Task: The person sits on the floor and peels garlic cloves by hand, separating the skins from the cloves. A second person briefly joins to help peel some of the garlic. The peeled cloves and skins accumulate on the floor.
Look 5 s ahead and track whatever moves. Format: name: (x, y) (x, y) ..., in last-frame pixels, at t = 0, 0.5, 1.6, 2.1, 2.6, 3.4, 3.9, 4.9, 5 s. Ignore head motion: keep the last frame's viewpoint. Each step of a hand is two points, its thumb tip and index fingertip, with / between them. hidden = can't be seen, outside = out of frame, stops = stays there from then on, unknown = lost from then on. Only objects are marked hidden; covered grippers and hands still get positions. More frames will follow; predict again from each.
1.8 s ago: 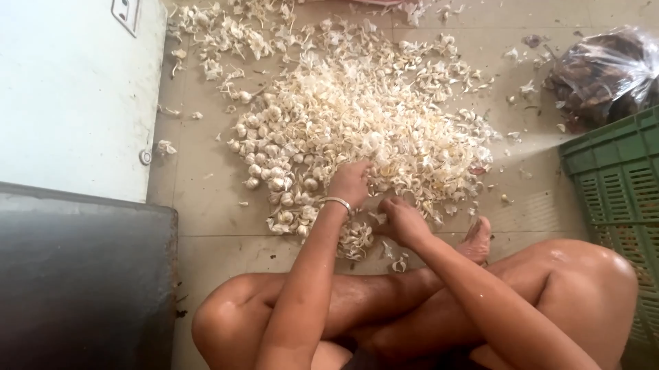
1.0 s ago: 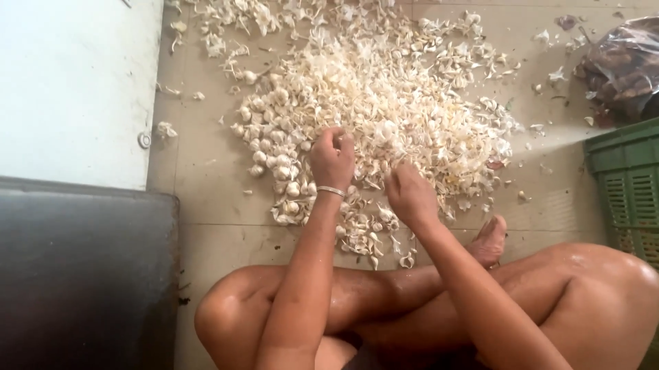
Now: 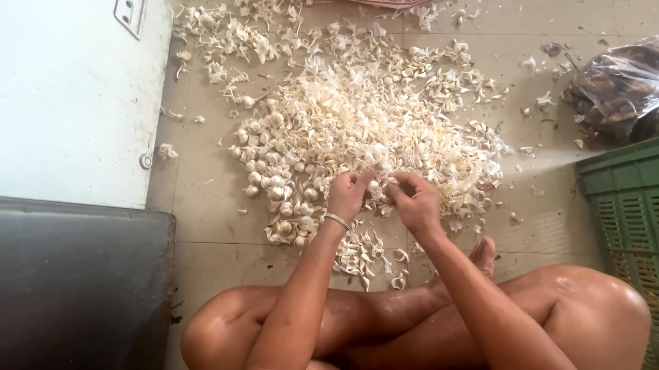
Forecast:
small white garlic piece: (376, 186) (373, 184) (392, 179) (361, 186) (369, 189) hidden hidden hidden hidden
left hand: (371, 171)/(367, 192) (372, 165)/(375, 186) (391, 181)/(387, 193) (360, 179)/(346, 176) (364, 191)/(366, 179) (375, 229)/(382, 227) (369, 202)/(368, 199) (394, 194)/(393, 209) (390, 191)/(394, 204)
right hand: (389, 188)/(387, 177) (379, 187)/(374, 184) (400, 169)/(398, 183) (371, 210)/(371, 208) (374, 201)/(376, 185) (403, 187)/(420, 171) (397, 172)/(427, 141) (396, 210)/(399, 200) (397, 210)/(397, 199)

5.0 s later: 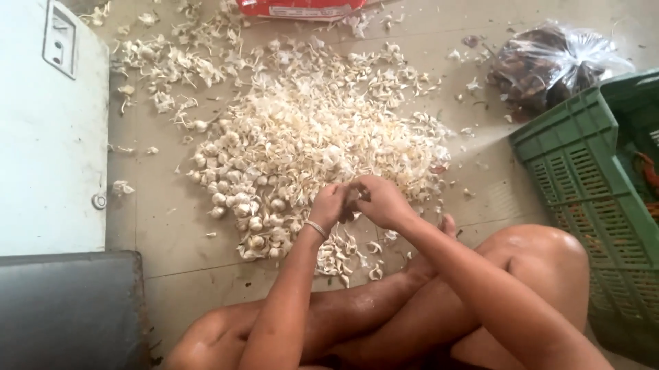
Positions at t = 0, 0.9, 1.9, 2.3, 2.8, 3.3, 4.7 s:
garlic clove with papery skin: (353, 193) (341, 185) (349, 182) hidden hidden hidden hidden
left hand: (347, 183)/(353, 195) (339, 182)/(339, 185) (340, 181)/(341, 187) (312, 174)/(287, 169) (294, 186)/(278, 168) (295, 181)/(277, 169) (308, 180)/(304, 180)
right hand: (356, 200)/(355, 189) (346, 185)/(345, 174) (354, 175)/(349, 173) (344, 167)/(350, 146) (213, 136)/(200, 125) (335, 191)/(343, 180) (350, 193)/(361, 178)

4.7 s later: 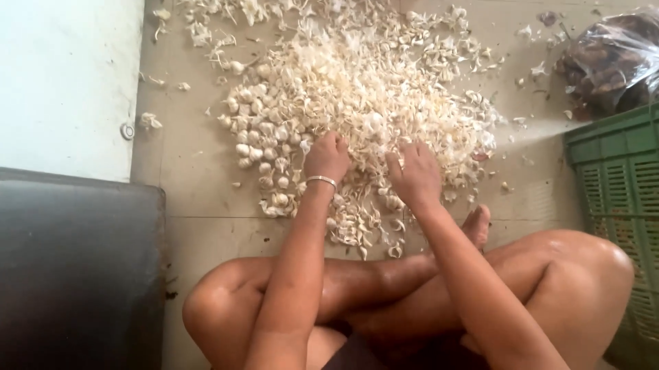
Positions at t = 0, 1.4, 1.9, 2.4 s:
left hand: (345, 144)/(340, 144) (373, 140)/(374, 163) (382, 144)/(379, 161) (380, 152)/(379, 157)
right hand: (387, 164)/(400, 151) (385, 152)/(380, 148) (399, 138)/(391, 148) (396, 148)/(402, 164)

